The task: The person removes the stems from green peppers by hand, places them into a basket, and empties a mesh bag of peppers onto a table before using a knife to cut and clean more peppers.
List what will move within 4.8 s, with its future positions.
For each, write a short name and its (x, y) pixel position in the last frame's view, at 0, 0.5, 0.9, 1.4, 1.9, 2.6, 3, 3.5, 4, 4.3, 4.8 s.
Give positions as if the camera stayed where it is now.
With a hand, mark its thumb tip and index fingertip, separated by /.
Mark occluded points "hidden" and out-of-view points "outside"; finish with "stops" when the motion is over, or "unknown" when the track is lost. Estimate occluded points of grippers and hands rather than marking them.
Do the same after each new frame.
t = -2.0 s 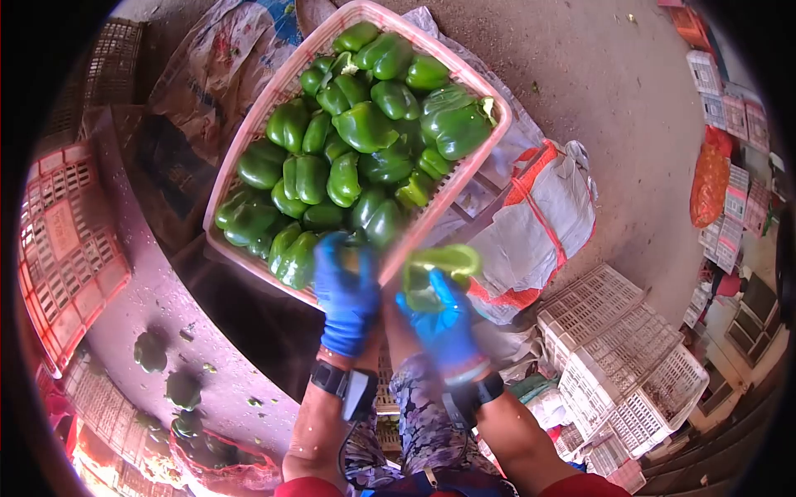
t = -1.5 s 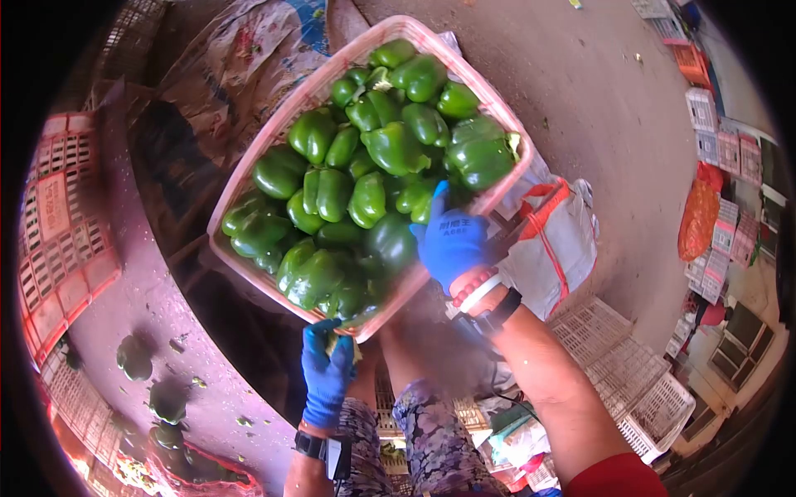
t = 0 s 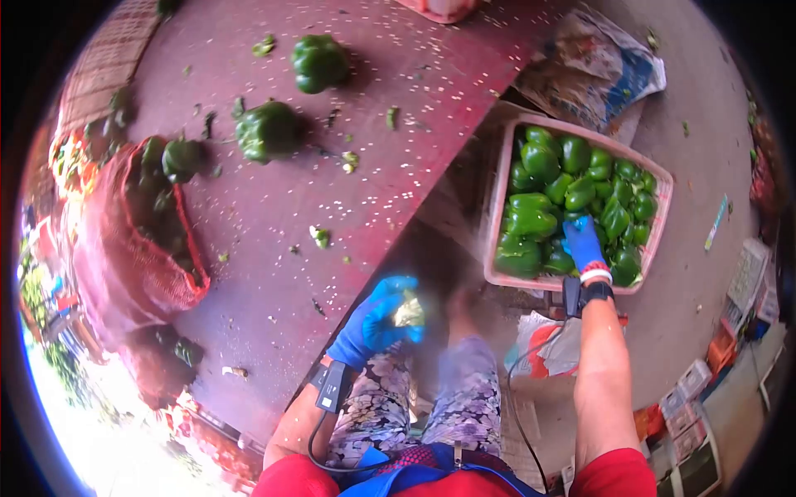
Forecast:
open orange mesh bag: (134, 242) (134, 242) (134, 242) (134, 242) (134, 242) (129, 250) (131, 251) (120, 267) (122, 269) (139, 277) (137, 260)
left hand: (395, 298)/(414, 283) (364, 389)/(347, 383) (291, 336)/(288, 331) (262, 371)/(268, 371) (205, 336)/(213, 333) (128, 254)/(104, 286) (111, 290)/(113, 283) (120, 342)/(127, 340) (110, 322)/(117, 316) (166, 369)/(176, 365) (138, 305)/(147, 303)
right hand: (566, 220)/(571, 224) (335, 258)/(320, 238) (337, 145)/(320, 121) (299, 80)/(289, 27) unknown

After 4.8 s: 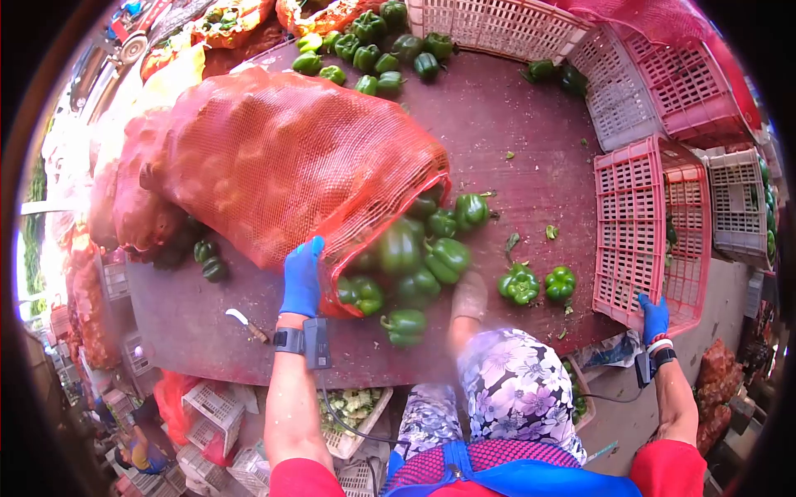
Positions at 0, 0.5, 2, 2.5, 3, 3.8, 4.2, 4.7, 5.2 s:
open orange mesh bag: (298, 168) (297, 182) (204, 145) (189, 173) (189, 175) (155, 105) (256, 63) (355, 69) (341, 80)
left hand: (318, 243)/(321, 248) (331, 244)/(328, 247) (287, 244)/(284, 241) (200, 236)/(209, 241) (193, 238)/(202, 245) (164, 254)/(176, 253) (192, 4)/(206, 4) outside outside
right hand: (643, 296)/(647, 290) (644, 291)/(649, 292) (248, 122)/(260, 116) (128, 174)/(133, 160) (132, 176)/(139, 175) unknown

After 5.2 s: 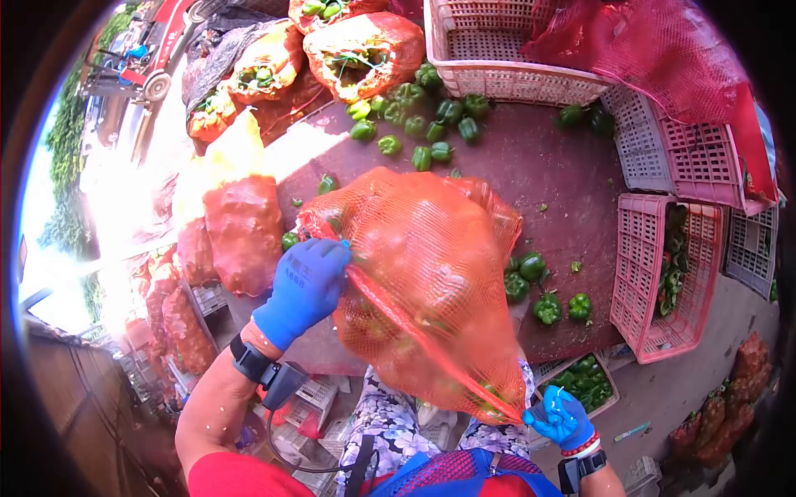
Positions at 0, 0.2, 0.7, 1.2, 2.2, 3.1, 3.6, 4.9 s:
open orange mesh bag: (423, 286) (410, 286) (381, 281) (381, 280) (376, 319) (399, 334) (586, 392) (375, 333)
left hand: (337, 275)/(347, 259) (334, 262)/(343, 246) (302, 251)/(306, 242) (298, 267)/(296, 263) (277, 386)/(261, 387) (297, 412)/(284, 418) outside (313, 458)/(306, 460)
right hand: (556, 398)/(557, 409) (540, 404)/(541, 418) (500, 407)/(493, 424) (490, 415)/(484, 429) (436, 391)/(464, 346) (488, 450)/(517, 454) outside (453, 487)/(475, 482)

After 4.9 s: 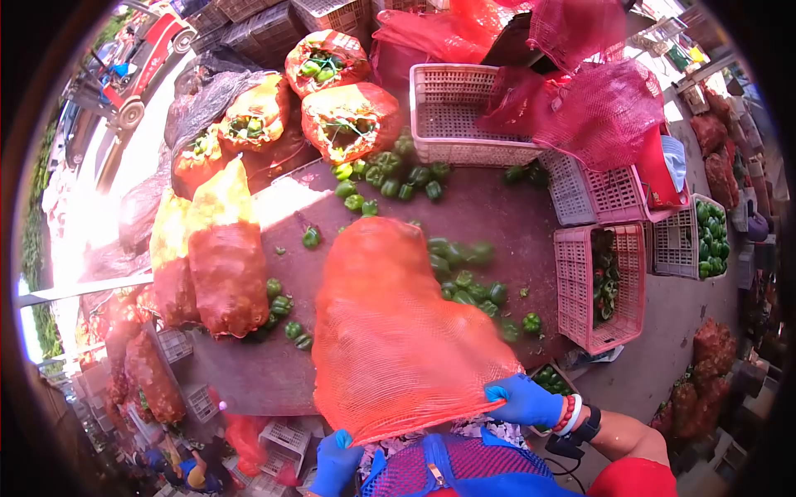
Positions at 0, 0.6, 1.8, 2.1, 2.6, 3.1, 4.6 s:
open orange mesh bag: (398, 335) (669, 423) (502, 302) (480, 320) (494, 313) (500, 307) (731, 381)
left hand: (357, 448)/(351, 451) outside (426, 363)/(428, 330) (399, 390)/(395, 365) (411, 373)/(403, 357) (460, 361)/(451, 351) (483, 306)/(488, 285)
right hand: (489, 411)/(502, 404) (714, 413)/(731, 407) (565, 349)/(563, 330) (526, 327)/(517, 332) (575, 334)/(567, 329) (588, 317)/(589, 315) unknown

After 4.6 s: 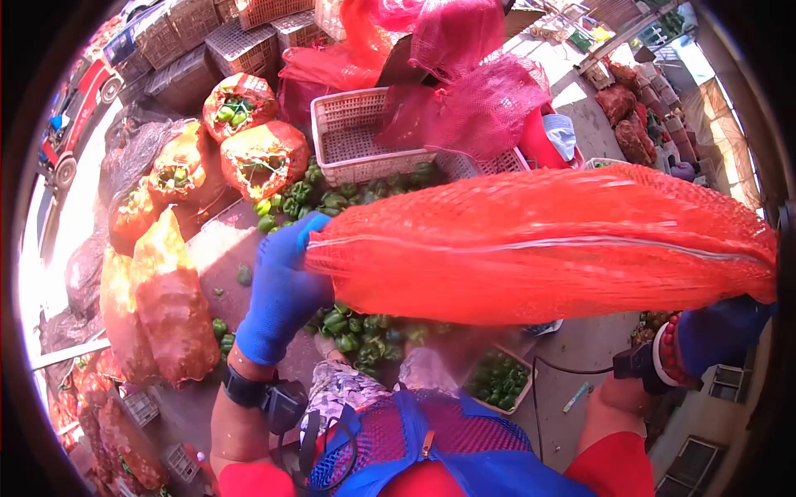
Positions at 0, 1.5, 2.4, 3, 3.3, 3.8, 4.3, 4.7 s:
open orange mesh bag: (535, 246) (427, 4) hidden hidden hidden hidden hidden hidden
green pepper: hidden (263, 357) (263, 357) (263, 357) (263, 357) (263, 357) (263, 357) (280, 350)
left hand: (344, 255)/(346, 243) (303, 362)/(311, 366) (351, 385)/(351, 387) (366, 380)/(366, 380) (360, 379)/(362, 382) (329, 374)/(335, 374) (325, 362)/(327, 364) (304, 362)/(306, 365)
right hand: (740, 286)/(758, 250) (524, 37)/(528, 32) (488, 288)/(485, 286) (421, 287)/(418, 260) (402, 275)/(395, 255) (400, 240)/(410, 225) (268, 365)/(251, 357) (271, 359)/(266, 354)

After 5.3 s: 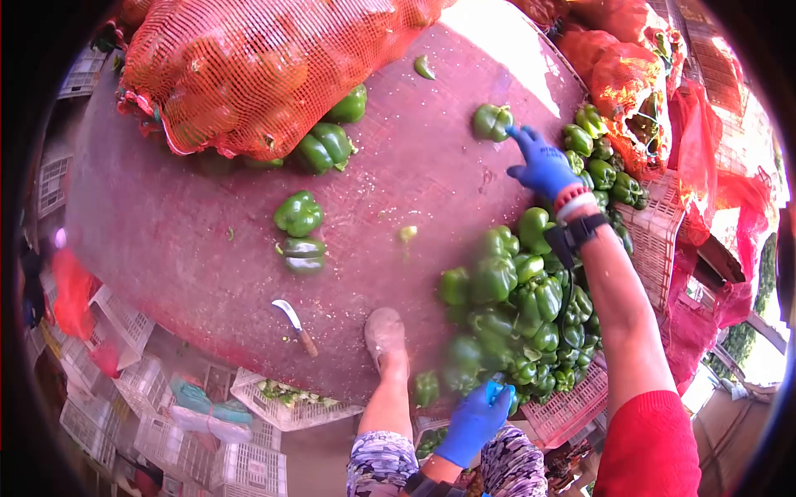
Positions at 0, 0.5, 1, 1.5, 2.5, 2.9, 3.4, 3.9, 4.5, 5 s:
tied orange mesh bag of peppers: (261, 68) (261, 68) (261, 68) (261, 68) (232, 32) (265, 59) (474, 153) (477, 195) (492, 225) (533, 221)
curved knife with wooden handle: (296, 327) (296, 327) (296, 327) (296, 327) (296, 327) (296, 327) (296, 327) (294, 329) (319, 349) (541, 354)
green pepper: (493, 122) (386, 198) hidden hidden hidden hidden hidden hidden hidden hidden
green pepper: (348, 102) (348, 102) (321, 199) hidden hidden hidden hidden hidden hidden hidden
green pepper: (325, 147) (325, 147) (345, 232) hidden hidden hidden hidden hidden hidden hidden
left hand: (510, 392)/(503, 396) (494, 381)/(484, 390) (503, 389)/(490, 395) (496, 383)/(490, 390) (510, 377)/(503, 367) (526, 404)/(511, 400) (522, 418)/(512, 419) (315, 353)/(301, 358) (341, 350)/(343, 357) (532, 397)/(527, 391)
right hand: (512, 169)/(514, 131) (365, 127)/(382, 86) (329, 212)/(313, 176) (227, 232)/(199, 209) (164, 171)/(182, 148) (244, 203)/(262, 190) (530, 286)/(532, 273) (504, 269)/(509, 265) (504, 273)/(504, 260) (542, 378)/(524, 373)

